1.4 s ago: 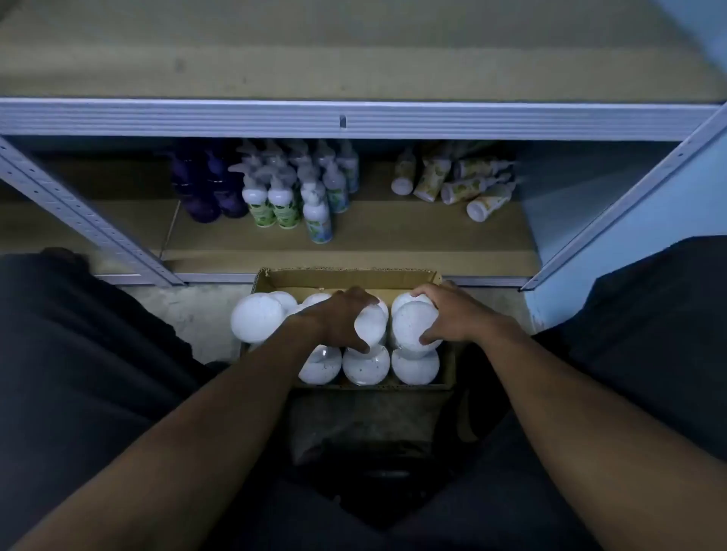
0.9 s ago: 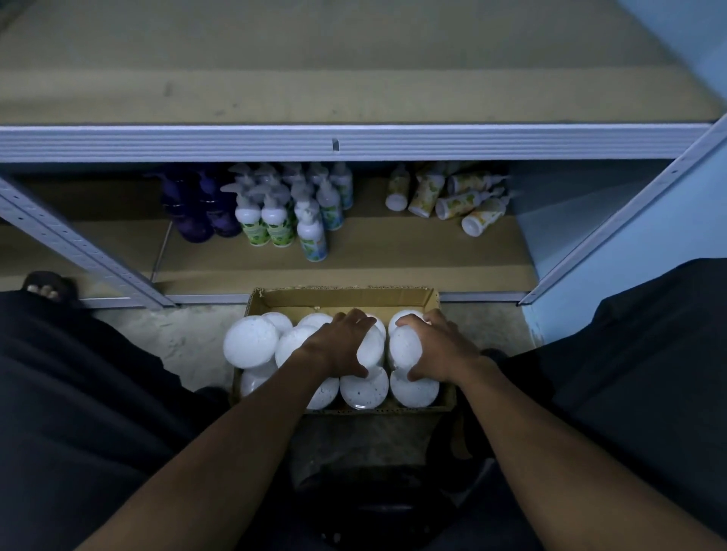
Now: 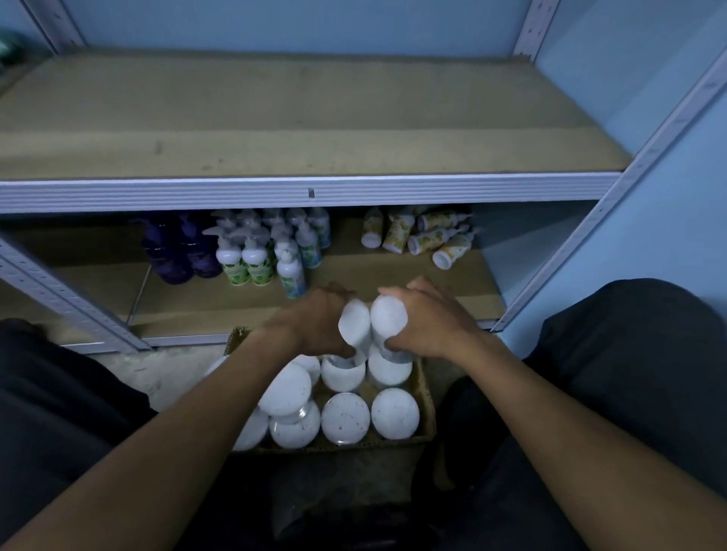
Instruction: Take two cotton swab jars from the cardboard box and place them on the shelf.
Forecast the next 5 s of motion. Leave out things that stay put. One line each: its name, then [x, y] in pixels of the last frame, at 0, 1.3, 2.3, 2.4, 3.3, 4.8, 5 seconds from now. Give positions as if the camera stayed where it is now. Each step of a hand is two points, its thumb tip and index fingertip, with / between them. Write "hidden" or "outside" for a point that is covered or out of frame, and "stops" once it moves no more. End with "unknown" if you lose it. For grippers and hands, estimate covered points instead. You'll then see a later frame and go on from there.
white cotton swab jar: [351, 329] [408, 117] [428, 118] [430, 113] [457, 71] [468, 42] [469, 39]
white cotton swab jar: [392, 327] [489, 113] [495, 119] [496, 115] [508, 72] [512, 42] [514, 39]
left hand: [352, 354]/[353, 304] [433, 105]/[437, 51] [444, 111]/[442, 72] [446, 107]/[445, 68] [471, 64]/[470, 36] [485, 32]/[482, 6] [483, 31]/outside
right hand: [387, 344]/[381, 286] [467, 103]/[474, 63] [508, 109]/[484, 74] [509, 102]/[485, 70] [526, 60]/[506, 35] [521, 36]/[513, 11] [513, 40]/[512, 8]

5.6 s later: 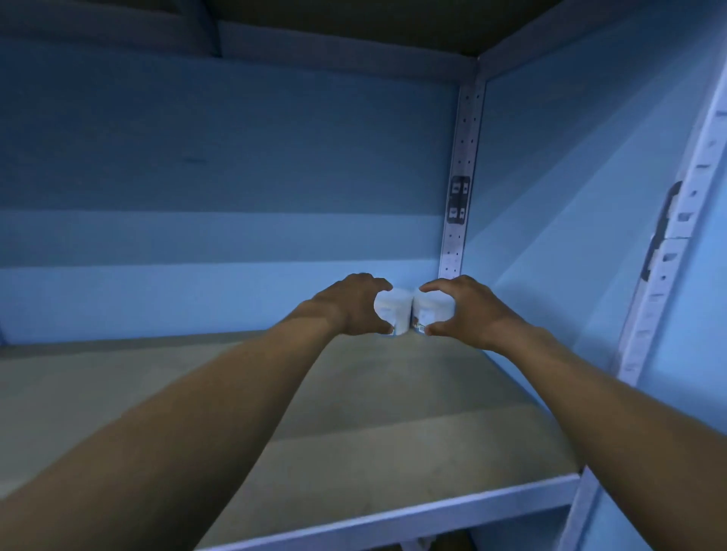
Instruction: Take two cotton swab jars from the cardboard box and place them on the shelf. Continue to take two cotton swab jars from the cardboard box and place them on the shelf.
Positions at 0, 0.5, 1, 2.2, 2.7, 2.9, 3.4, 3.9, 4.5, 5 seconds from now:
white cotton swab jar: hidden hidden outside outside outside outside outside outside [121, 522] [239, 470]
white cotton swab jar: hidden hidden outside outside outside outside outside outside outside [331, 469]
left hand: [387, 331]/[382, 301] [351, 378]/[353, 317] [261, 518]/[273, 437] outside outside outside outside outside/[74, 526] [231, 436]/[238, 358] [302, 432]/[297, 365]
right hand: [424, 336]/[421, 293] [402, 379]/[399, 317] [315, 521]/[311, 434] outside outside outside outside outside [279, 454]/[287, 368] [340, 428]/[340, 369]

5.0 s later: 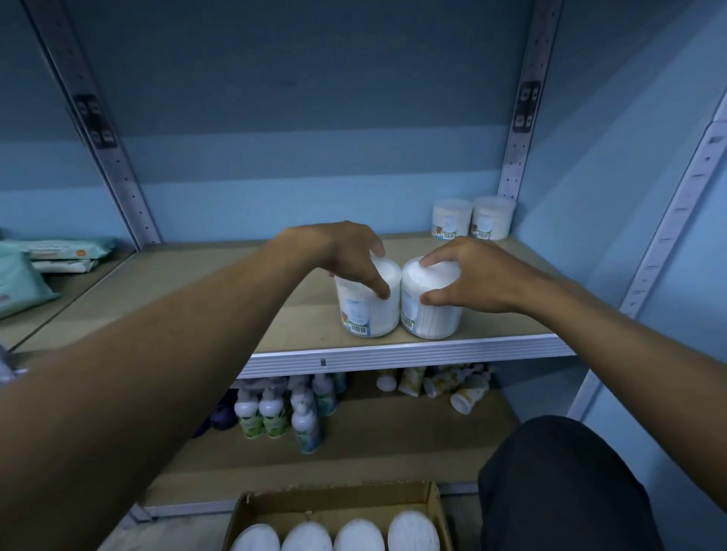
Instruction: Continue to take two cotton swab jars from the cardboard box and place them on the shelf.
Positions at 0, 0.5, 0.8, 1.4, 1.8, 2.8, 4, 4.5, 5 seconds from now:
white cotton swab jar: [369, 298] [369, 299] [369, 303] [369, 280] [369, 257] [377, 229] stops
white cotton swab jar: [432, 299] [429, 300] [426, 302] [419, 278] [415, 256] [413, 227] [415, 221] stops
left hand: [397, 296]/[383, 258] [394, 301]/[387, 255] [381, 298]/[389, 272] [381, 274]/[386, 251] [380, 252]/[384, 231] [386, 220]/[388, 205] [382, 233]/[379, 205] [366, 258]/[368, 224] [373, 373]/[381, 334]
right hand: [423, 298]/[420, 260] [416, 306]/[414, 264] [435, 294]/[414, 269] [428, 274]/[407, 253] [419, 253]/[405, 233] [414, 224]/[406, 207] [414, 230]/[409, 201] [392, 262]/[387, 224] [405, 376]/[397, 334]

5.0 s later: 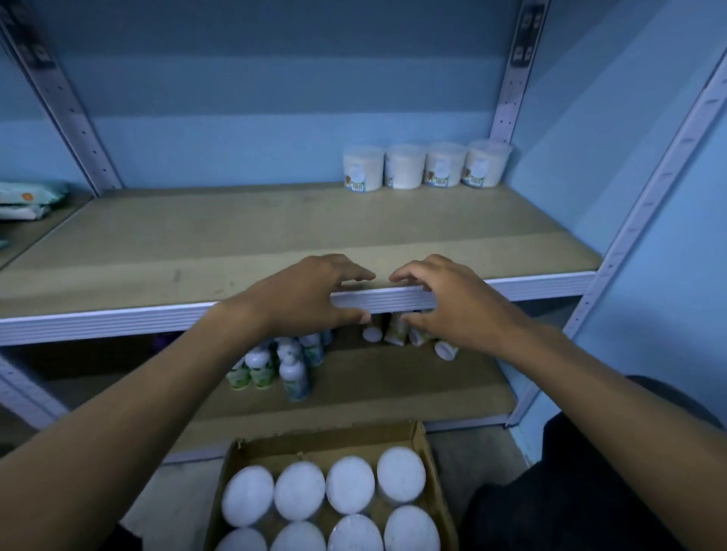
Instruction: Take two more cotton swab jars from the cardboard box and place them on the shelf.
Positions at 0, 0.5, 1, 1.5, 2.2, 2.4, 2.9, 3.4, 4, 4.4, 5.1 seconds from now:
white cotton swab jar: [350, 484] [350, 484] [350, 484] [356, 480] [356, 479] [357, 468] [344, 450] [333, 385] [302, 256] [291, 241] [289, 243]
white cotton swab jar: [401, 474] [401, 474] [401, 474] [394, 473] [392, 471] [392, 461] [387, 439] [404, 378] [383, 252] [364, 239] [360, 241]
left hand: [368, 315]/[375, 277] [365, 367]/[376, 336] [360, 454]/[364, 413] [367, 503]/[363, 451] [371, 503]/[363, 446] [371, 490]/[364, 437] [357, 472]/[351, 419] [352, 390]/[345, 346] [333, 253]/[336, 194] [319, 240]/[321, 195] [320, 248]/[322, 203]
right hand: [400, 317]/[392, 276] [401, 405]/[394, 370] [397, 450]/[389, 413] [386, 495]/[383, 450] [392, 493]/[383, 446] [389, 482]/[382, 437] [381, 455]/[373, 393] [385, 388]/[378, 325] [356, 250]/[359, 198] [338, 231]/[344, 194] [352, 240]/[347, 204]

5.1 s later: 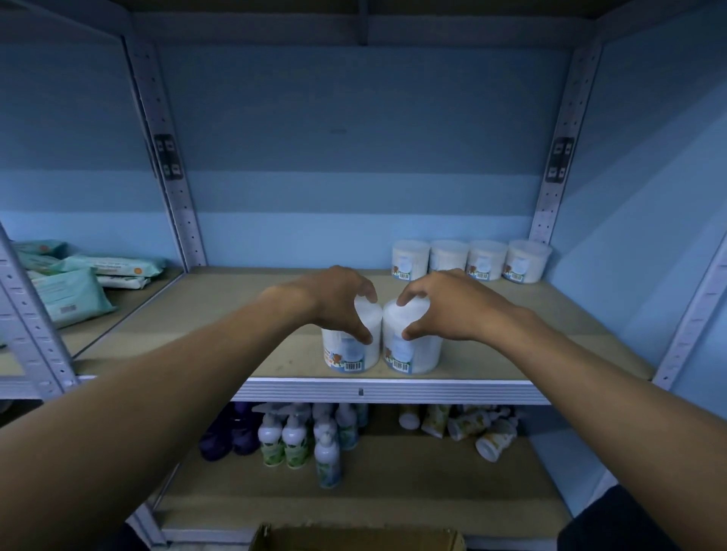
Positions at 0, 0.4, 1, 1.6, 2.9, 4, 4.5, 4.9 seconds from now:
white cotton swab jar: [352, 336] [352, 338] [345, 306] [340, 280] [337, 264] stops
white cotton swab jar: [411, 336] [410, 335] [393, 307] [380, 280] [373, 263] stops
left hand: [375, 338]/[378, 297] [360, 333]/[371, 310] [350, 301]/[359, 282] [347, 275]/[351, 259] [344, 258]/[348, 243] [359, 284]/[356, 253] [376, 361]/[381, 316] [389, 459]/[394, 411]
right hand: [403, 334]/[400, 301] [412, 336]/[395, 312] [397, 303]/[380, 285] [384, 274]/[370, 263] [374, 253]/[365, 242] [382, 285]/[379, 256] [396, 359]/[387, 317] [409, 448]/[405, 399]

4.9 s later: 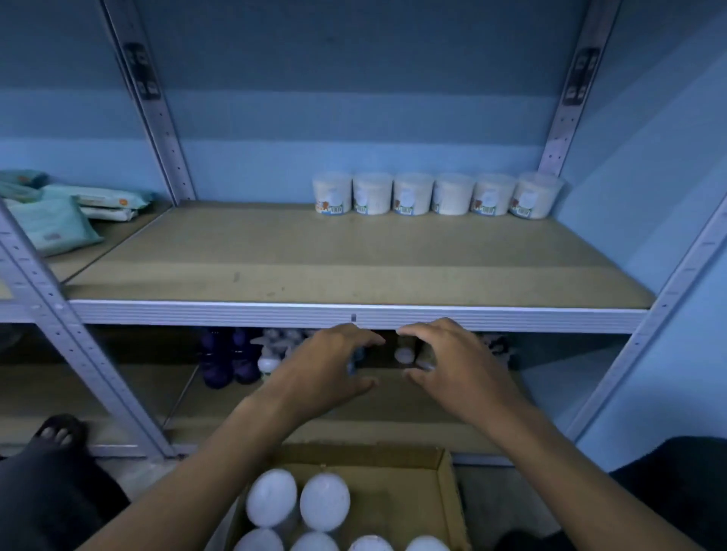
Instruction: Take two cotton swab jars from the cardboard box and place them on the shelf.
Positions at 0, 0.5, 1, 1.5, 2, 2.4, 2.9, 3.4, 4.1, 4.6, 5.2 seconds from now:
white cotton swab jar: [370, 544] [370, 544] [370, 544] [375, 550] [376, 548] [378, 541] [386, 496] [412, 445] [475, 255] [482, 242] [474, 245]
white cotton swab jar: [427, 544] [427, 544] [427, 544] [410, 545] [410, 546] [410, 538] [421, 492] [472, 435] [549, 264] [544, 254] [542, 252]
left hand: [379, 377]/[386, 334] [372, 474]/[374, 424] outside/[386, 498] outside/[390, 543] outside/[388, 540] outside/[391, 527] [397, 533]/[393, 469] [427, 440]/[417, 388] [497, 253]/[482, 234] [500, 252]/[480, 232] [500, 251]/[482, 222]
right hand: [400, 368]/[398, 324] [424, 474]/[414, 434] outside/[418, 515] outside/[418, 534] outside/[418, 542] outside/[416, 536] [412, 522]/[417, 464] [457, 435]/[450, 366] [512, 267]/[510, 213] [510, 256]/[514, 221] [507, 258]/[511, 222]

